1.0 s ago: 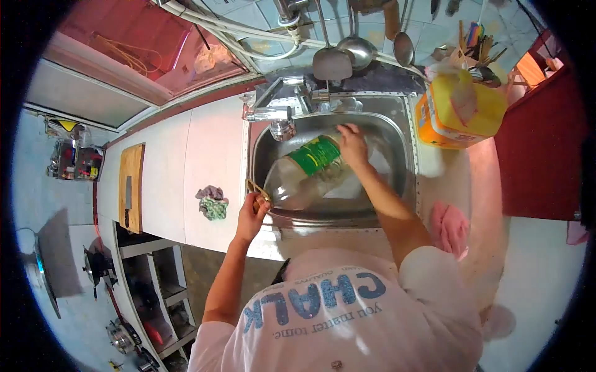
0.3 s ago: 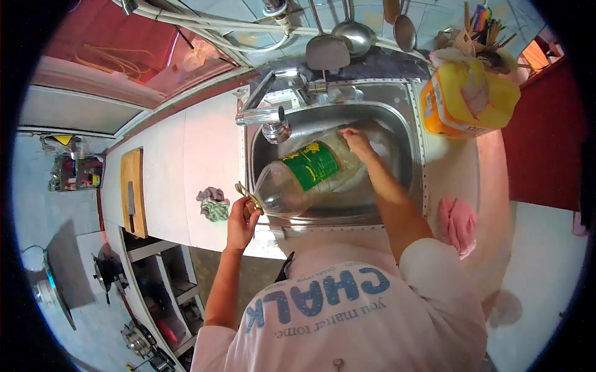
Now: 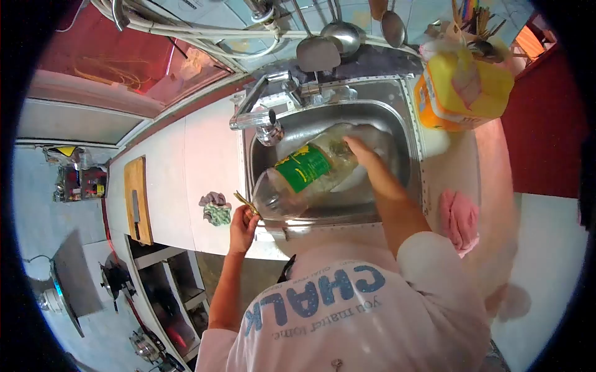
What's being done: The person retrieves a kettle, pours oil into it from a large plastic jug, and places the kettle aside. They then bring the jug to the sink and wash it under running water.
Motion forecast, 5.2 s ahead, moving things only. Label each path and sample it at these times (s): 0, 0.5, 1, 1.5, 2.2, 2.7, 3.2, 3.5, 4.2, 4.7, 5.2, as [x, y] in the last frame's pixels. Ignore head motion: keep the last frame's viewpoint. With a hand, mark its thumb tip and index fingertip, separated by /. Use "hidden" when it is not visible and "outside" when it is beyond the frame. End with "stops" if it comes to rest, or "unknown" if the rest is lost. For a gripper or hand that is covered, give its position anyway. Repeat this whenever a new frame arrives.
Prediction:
large clear plastic jug with green label: [303, 172] [296, 169] [292, 170] [303, 161] [328, 165] [326, 169] [327, 179] [328, 181] [299, 178] [304, 162] [279, 194]
steel wool scrubber: [346, 141] [303, 145] [301, 136] [297, 136] [306, 148] [284, 160] [310, 152] [323, 148] [346, 142] [273, 163] [298, 166]
left hand: [256, 217]/[249, 207] [255, 205]/[269, 219] [255, 203]/[265, 215] [255, 168]/[263, 183] [274, 171]/[288, 181] [271, 161]/[271, 166] [284, 178]/[278, 163] [280, 184]/[275, 169] [237, 198]/[244, 199] [260, 175]/[258, 183] [272, 187]/[253, 177]
right hand: [344, 140]/[338, 141] [313, 160]/[306, 146] [304, 151]/[298, 143] [297, 152]/[290, 140] [314, 164]/[303, 151] [304, 173]/[292, 164] [314, 163]/[306, 151] [303, 169]/[295, 162] [352, 148]/[346, 138] [292, 179]/[278, 168] [297, 174]/[289, 159]

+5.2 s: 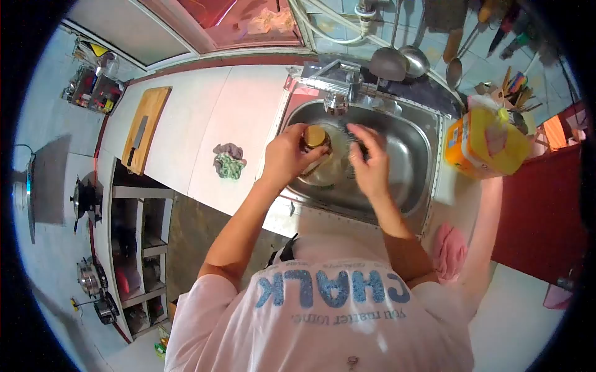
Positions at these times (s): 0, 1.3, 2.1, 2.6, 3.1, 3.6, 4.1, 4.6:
large clear plastic jug with green label: [325, 159] [321, 170] [317, 165] [307, 156] [348, 154] [367, 154] [374, 160] [363, 146]
steel wool scrubber: [355, 140] [325, 140] [375, 142] [333, 146] [345, 138] [357, 130] [371, 122] hidden
left hand: [322, 150]/[306, 135] [331, 152]/[319, 135] [297, 157]/[278, 135] [262, 151]/[253, 150] [306, 143]/[302, 130] [338, 129]/[339, 113] [338, 132]/[339, 119] [315, 119]/[307, 125]
right hand: [351, 147]/[351, 131] [335, 146]/[331, 143] [381, 140]/[380, 135] [331, 157]/[334, 141] [381, 81]/[386, 95] [380, 86]/[385, 95] [368, 132]/[365, 121] [343, 138]/[338, 127]

